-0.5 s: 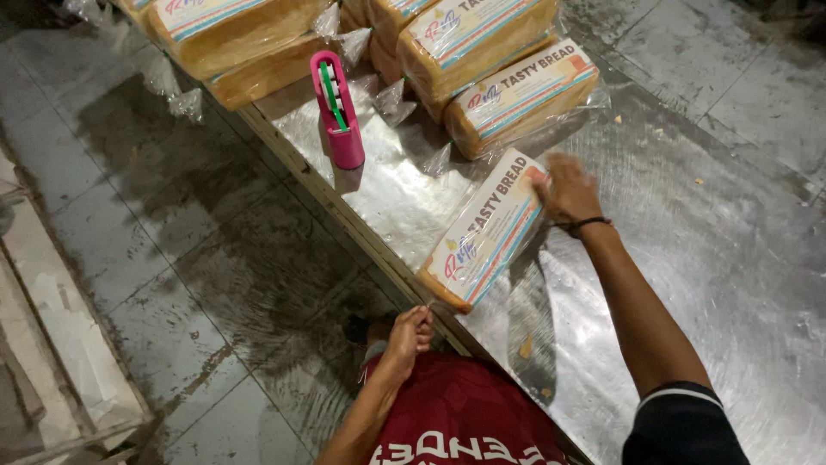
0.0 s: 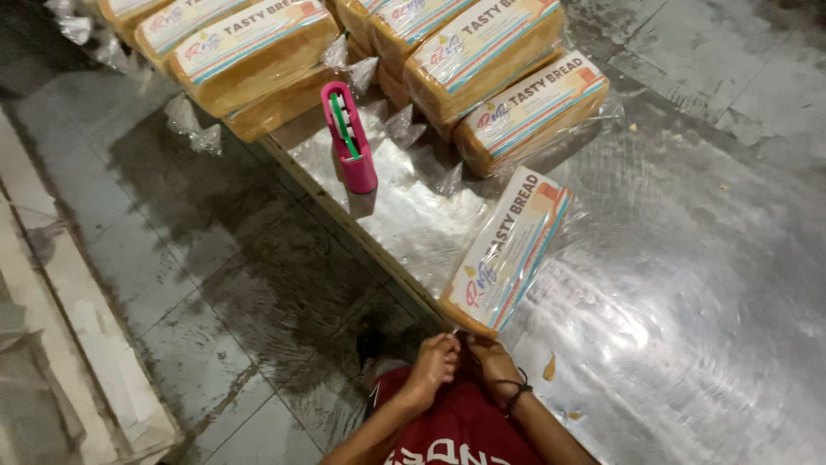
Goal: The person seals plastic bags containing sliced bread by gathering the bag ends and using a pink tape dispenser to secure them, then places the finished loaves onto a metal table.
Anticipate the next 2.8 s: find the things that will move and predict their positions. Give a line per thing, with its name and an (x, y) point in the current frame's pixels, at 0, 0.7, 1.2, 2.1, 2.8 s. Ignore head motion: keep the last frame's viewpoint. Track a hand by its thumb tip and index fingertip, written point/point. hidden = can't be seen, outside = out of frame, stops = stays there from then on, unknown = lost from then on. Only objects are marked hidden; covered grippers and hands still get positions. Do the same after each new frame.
bagged loaf of sliced bread: (508, 252) (519, 242) (521, 244) (549, 204) (553, 214)
strip of green tape: hidden hidden (318, 152) (462, 285) (521, 305)
left hand: (453, 345)/(454, 354) (365, 152)/(344, 146) (343, 137)/(346, 140) (479, 285)/(479, 287) (538, 307)/(528, 302)
right hand: (469, 343)/(457, 341) (496, 319)/(485, 325) (494, 321)/(481, 326) (535, 294)/(523, 294) (536, 313)/(526, 311)

